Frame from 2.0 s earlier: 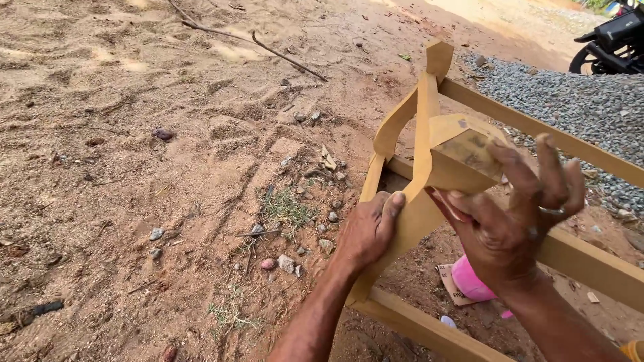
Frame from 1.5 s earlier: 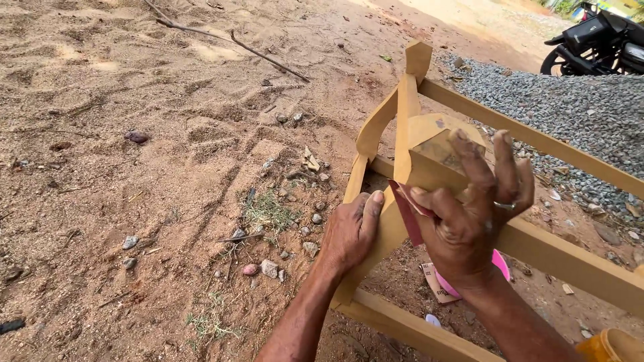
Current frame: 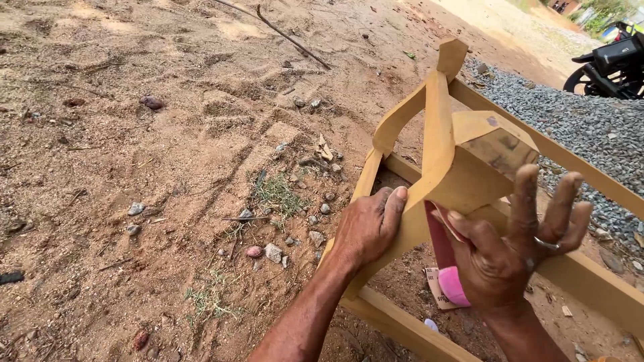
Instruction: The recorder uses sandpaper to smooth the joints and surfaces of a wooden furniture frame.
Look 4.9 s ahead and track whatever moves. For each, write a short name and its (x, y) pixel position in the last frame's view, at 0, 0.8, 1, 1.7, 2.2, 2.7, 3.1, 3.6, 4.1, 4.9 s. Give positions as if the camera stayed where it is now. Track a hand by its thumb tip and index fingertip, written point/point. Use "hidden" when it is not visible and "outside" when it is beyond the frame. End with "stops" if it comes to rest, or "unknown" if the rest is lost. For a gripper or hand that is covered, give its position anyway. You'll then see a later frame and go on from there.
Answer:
dark red sandpaper sheet: (441, 233) (438, 239) (422, 207) (449, 202) (424, 235) (442, 210) (454, 200) (434, 226) (462, 283) (494, 243)
left hand: (399, 191)/(395, 211) (396, 190)/(392, 210) (392, 187)/(392, 207) (393, 188)/(393, 207) (396, 192)/(393, 210) (392, 187)/(392, 208) (395, 188)/(394, 205) (397, 191)/(396, 205) (462, 324)/(458, 263) (473, 271)/(489, 231)
right hand: (441, 215)/(456, 234) (439, 220)/(454, 234) (422, 190)/(439, 210) (448, 203)/(459, 221) (433, 209)/(449, 228) (435, 192)/(459, 213) (453, 185)/(480, 204) (447, 195)/(473, 216) (462, 257)/(471, 252) outside/(624, 202)

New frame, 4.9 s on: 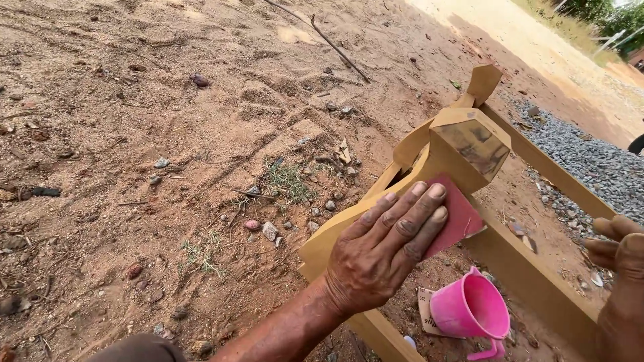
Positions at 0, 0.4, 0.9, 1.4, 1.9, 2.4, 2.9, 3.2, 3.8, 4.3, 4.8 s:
dark red sandpaper sheet: (446, 217) (442, 215) (450, 203) (424, 222) (415, 225) (441, 217) (425, 227) (434, 227) (472, 221) (449, 239) (438, 247)
left hand: (421, 243)/(443, 205) (419, 237)/(436, 201) (420, 229)/(439, 195) (401, 245)/(423, 216) (399, 243)/(418, 213) (413, 237)/(431, 201) (408, 240)/(421, 210) (413, 238)/(432, 209) (446, 234)/(469, 203) (421, 251)/(445, 225) (419, 256)/(439, 227)
right hand: (627, 236)/(613, 222) (535, 232)/(540, 220) (516, 236)/(528, 222) (531, 229)/(569, 210) (525, 227)/(576, 211) (525, 224)/(583, 212) (540, 227)/(592, 217) (539, 231)/(581, 221) (539, 237)/(585, 229) (559, 237)/(605, 228) (549, 237)/(594, 228)

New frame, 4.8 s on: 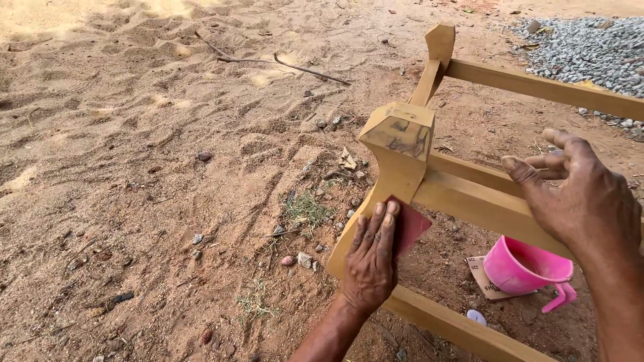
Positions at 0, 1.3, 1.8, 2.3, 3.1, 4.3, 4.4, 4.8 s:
dark red sandpaper sheet: (404, 226) (417, 227) (408, 231) (423, 215) (420, 220) (411, 231) (424, 217) (423, 219)
left hand: (396, 240)/(392, 210) (398, 248)/(400, 214) (394, 246)/(393, 211) (406, 240)/(399, 201) (402, 244)/(400, 210) (399, 246)/(398, 212) (403, 239)/(403, 201) (413, 243)/(400, 205)
right hand: (509, 172)/(556, 142) (514, 163)/(566, 135) (508, 169)/(561, 141) (507, 168)/(562, 139) (510, 168)/(566, 138) (505, 171)/(560, 145) stops

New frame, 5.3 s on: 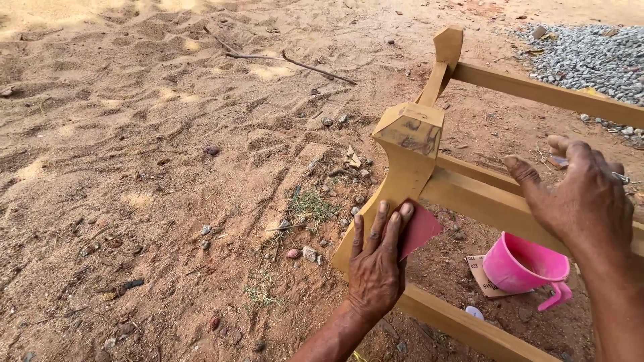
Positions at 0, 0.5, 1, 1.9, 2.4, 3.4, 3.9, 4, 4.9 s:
dark red sandpaper sheet: (414, 229) (445, 281) (446, 337) (439, 295) (390, 212) (400, 214) (403, 215) (402, 218) (393, 209)
left hand: (398, 246)/(396, 212) (422, 304)/(430, 271) (420, 238)/(401, 175) (376, 222)/(352, 192) (367, 202)/(368, 193) (382, 206)/(363, 191) (381, 177)/(382, 184) (379, 175)/(380, 182) (384, 171)/(382, 175)
right hand: (511, 168)/(564, 145) (470, 291)/(458, 256) (463, 318)/(452, 307) (441, 276)/(458, 262) (385, 196)/(400, 194) (401, 192)/(412, 195) (403, 193)/(416, 201) (404, 195)/(415, 204) (398, 192)/(404, 203)

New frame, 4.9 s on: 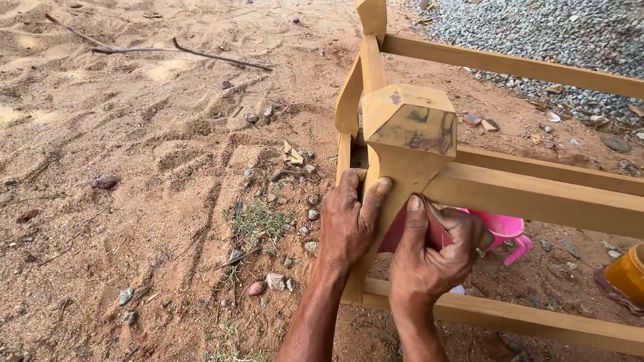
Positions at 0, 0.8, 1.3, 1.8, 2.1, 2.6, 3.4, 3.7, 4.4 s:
dark red sandpaper sheet: (413, 227) (431, 214) (420, 233) (426, 209) (421, 198) (399, 216) (406, 209) (406, 212) (404, 200)
left hand: (388, 179)/(373, 180) (390, 177)/(377, 176) (391, 178)/(380, 177) (384, 177)/(372, 175) (379, 177)/(365, 174) (374, 177)/(356, 172) (351, 172)/(356, 175) stops
right hand: (415, 204)/(425, 217) (433, 189)/(439, 204) (417, 209)/(428, 221) (426, 184)/(439, 204) (418, 179)/(434, 199) (404, 186)/(422, 202) (401, 191)/(419, 202) (402, 192)/(418, 198) (401, 187)/(422, 197)

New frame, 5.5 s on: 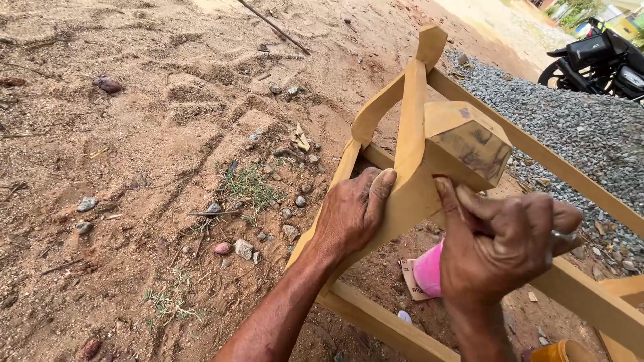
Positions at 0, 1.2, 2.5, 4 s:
dark red sandpaper sheet: (445, 191) (396, 237) (417, 220) (374, 240)
left hand: (387, 177)/(387, 186) (385, 177)/(384, 184) (383, 172)/(384, 186) (370, 171)/(378, 180)
right hand: (440, 191)/(464, 220) (405, 211)/(423, 229) (423, 195)/(444, 222) (384, 209)/(398, 227)

